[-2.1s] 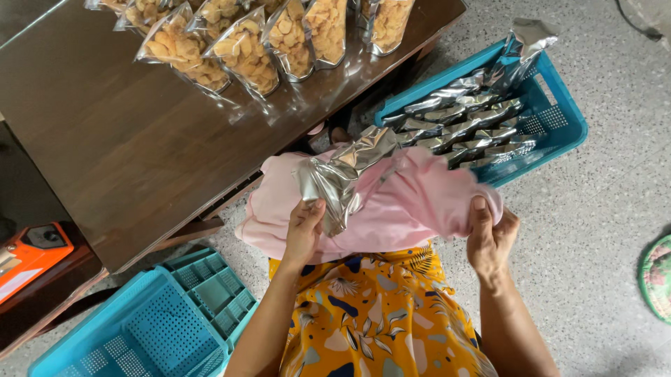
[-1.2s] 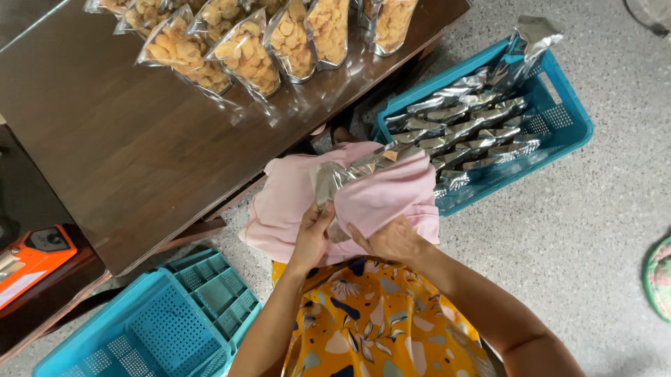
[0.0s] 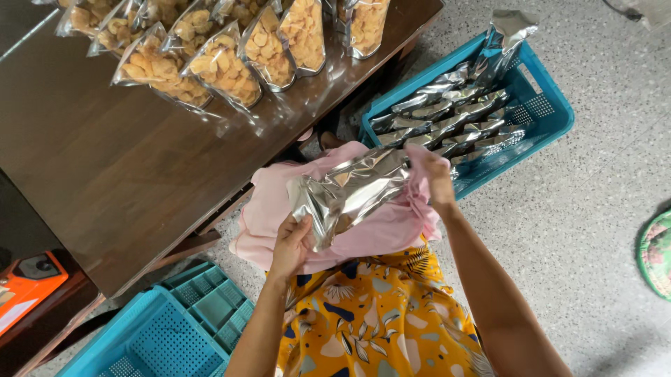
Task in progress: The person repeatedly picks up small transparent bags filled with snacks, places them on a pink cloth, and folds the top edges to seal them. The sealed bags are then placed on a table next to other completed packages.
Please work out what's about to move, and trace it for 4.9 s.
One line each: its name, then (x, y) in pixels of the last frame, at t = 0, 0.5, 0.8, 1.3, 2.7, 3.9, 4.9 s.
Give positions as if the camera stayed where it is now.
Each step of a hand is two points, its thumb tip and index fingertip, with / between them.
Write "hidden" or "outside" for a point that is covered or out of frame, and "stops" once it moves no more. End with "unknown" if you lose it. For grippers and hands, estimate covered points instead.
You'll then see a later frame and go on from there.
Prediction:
pink cloth: (341, 215) (347, 195) (333, 198) (344, 201) (326, 205) (327, 204) (373, 202)
foil-backed clear snack bag: (351, 191) (340, 195) (352, 204) (344, 193) (353, 209) stops
left hand: (309, 219)/(313, 219) (325, 244)/(337, 236) (321, 239)/(332, 225) (326, 222)/(324, 213) (371, 162)/(365, 164) (360, 161)/(364, 155) (392, 163)/(366, 153)
right hand: (425, 166)/(415, 150) (362, 231)/(377, 230) (375, 166)/(385, 161) (370, 226)/(368, 213) (398, 194)/(405, 196) (379, 165)/(397, 177) (490, 179)/(484, 166)

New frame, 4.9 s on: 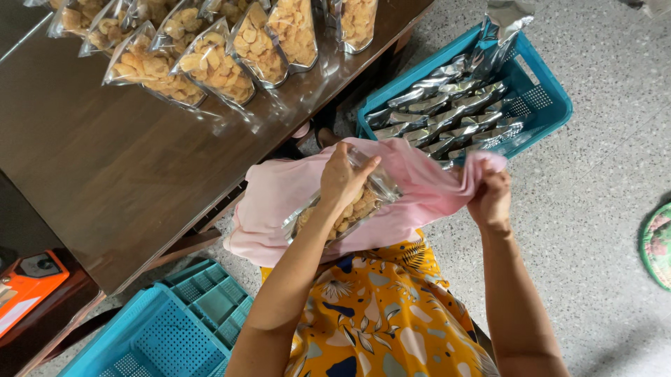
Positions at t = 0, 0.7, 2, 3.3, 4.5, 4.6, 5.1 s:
pink cloth: (362, 199) (312, 204) (320, 206) (339, 206) (341, 231) stops
foil-backed clear snack bag: (346, 207) (343, 211) (348, 206) (329, 222) (184, 109) stops
left hand: (380, 160)/(354, 150) (370, 167)/(354, 139) (354, 156)/(356, 153) (351, 191)/(347, 185) (147, 116)/(122, 104) (201, 127)/(194, 124) (290, 133)/(280, 126)
right hand: (477, 173)/(471, 161) (377, 169)/(380, 158) (375, 172)/(374, 169) (422, 190)/(418, 189) (319, 152)/(315, 144) (284, 139)/(278, 131) (453, 76)/(452, 70)

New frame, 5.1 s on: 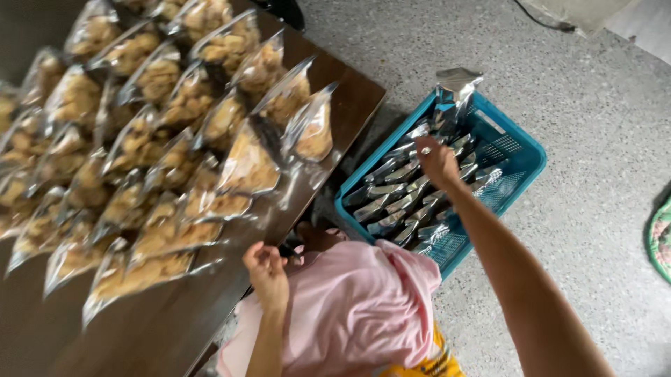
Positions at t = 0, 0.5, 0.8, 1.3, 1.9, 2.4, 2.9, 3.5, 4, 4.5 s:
pink cloth: (341, 309) (341, 309) (341, 309) (341, 309) (341, 309) (350, 317) (366, 303) (348, 304) (338, 320) (334, 299)
foil-backed clear snack bag: (454, 96) (454, 96) (472, 107) (490, 157) outside (305, 344) (308, 321) (324, 328) (320, 337) (297, 340)
left hand: (274, 251)/(262, 245) (289, 253)/(277, 244) (294, 251)/(282, 242) (332, 258)/(318, 241) outside/(343, 364) (266, 362)/(269, 351) (256, 354)/(260, 344) (303, 338)/(307, 330) (294, 337)/(298, 334) (304, 349)/(306, 335)
right hand: (422, 150)/(418, 143) (471, 98)/(469, 76) (486, 106)/(488, 96) (497, 162)/(494, 159) outside/(339, 372) (397, 257)/(405, 263) (487, 206)/(467, 206) (417, 335)/(411, 312) outside/(412, 348) (342, 356)/(340, 339)

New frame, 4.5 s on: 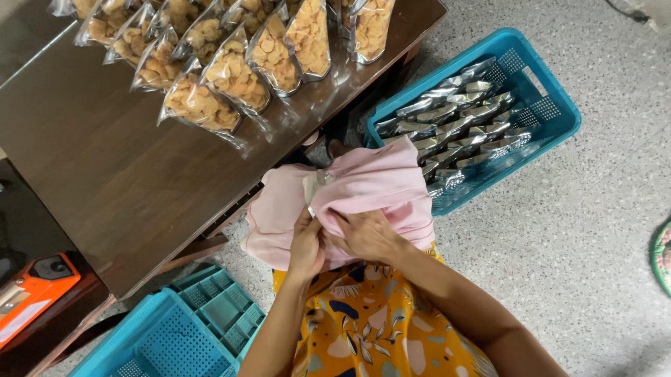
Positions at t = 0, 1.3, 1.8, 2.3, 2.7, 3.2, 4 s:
pink cloth: (346, 204) (343, 210) (400, 199) (336, 203) (342, 210) (343, 216) (325, 210)
foil-backed clear snack bag: (318, 188) (355, 193) (381, 185) (349, 209) (359, 195) (359, 196) (354, 217)
left hand: (319, 209)/(323, 200) (321, 207)/(324, 203) (358, 230)/(364, 223) (327, 244)/(338, 232) (335, 236)/(345, 223) (321, 228)/(332, 215) (368, 172)/(370, 163)
right hand: (350, 226)/(352, 209) (392, 164)/(398, 160) (514, 203)/(485, 182) (369, 171)/(377, 167) (410, 200)/(401, 189) (394, 155)/(390, 150) (429, 188)/(433, 177)

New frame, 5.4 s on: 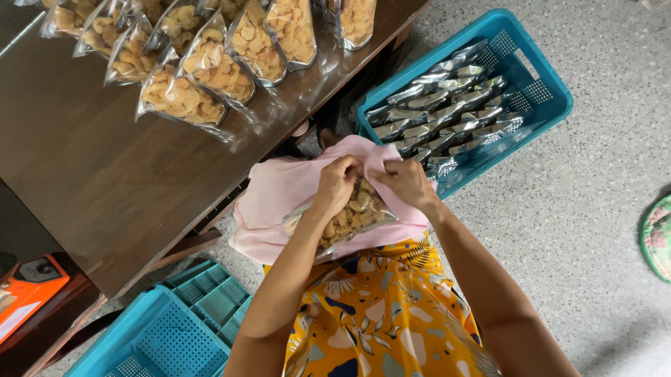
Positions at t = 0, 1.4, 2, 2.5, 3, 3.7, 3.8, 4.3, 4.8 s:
left hand: (357, 169)/(357, 164) (376, 162)/(357, 143) (365, 165)/(356, 146) (357, 156)/(357, 155) (364, 155)/(362, 155) (362, 152)/(362, 153) (364, 153)/(362, 154) (378, 158)/(378, 156) (379, 180)/(378, 172)
right hand: (374, 174)/(382, 179) (391, 182)/(395, 168) (375, 168)/(376, 160) (367, 157)/(364, 159) (395, 191)/(396, 190) (389, 186)/(395, 186) (397, 196)/(402, 196) (422, 207)/(418, 202) (429, 176)/(430, 172)

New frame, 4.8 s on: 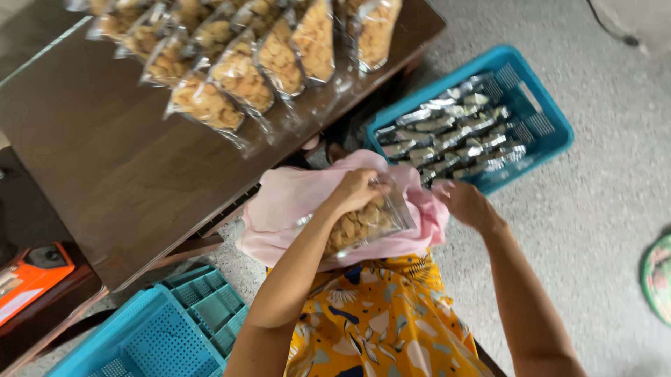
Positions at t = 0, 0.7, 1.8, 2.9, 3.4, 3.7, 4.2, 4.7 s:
pink cloth: (330, 215) (330, 215) (338, 207) (331, 208) (331, 208) (331, 208) (331, 226) (356, 221)
foil-backed clear snack bag: (359, 220) (238, 150) (222, 110) stops
foil-backed clear snack bag: hidden hidden hidden (439, 189) (441, 146) (373, 167) (368, 175) (361, 178)
left hand: (387, 190)/(386, 183) (208, 149)/(207, 143) (420, 172)/(419, 170) (413, 169)/(414, 164) (384, 178)/(376, 173) (337, 191)/(327, 193) (321, 192)/(321, 185) (314, 192)/(315, 195)
right hand: (435, 191)/(436, 187) (259, 131)/(245, 117) (447, 187)/(443, 185) (453, 185)/(451, 187) (411, 188)/(409, 185) (347, 224)/(345, 214) (429, 193)/(442, 196) (450, 199)/(452, 198)

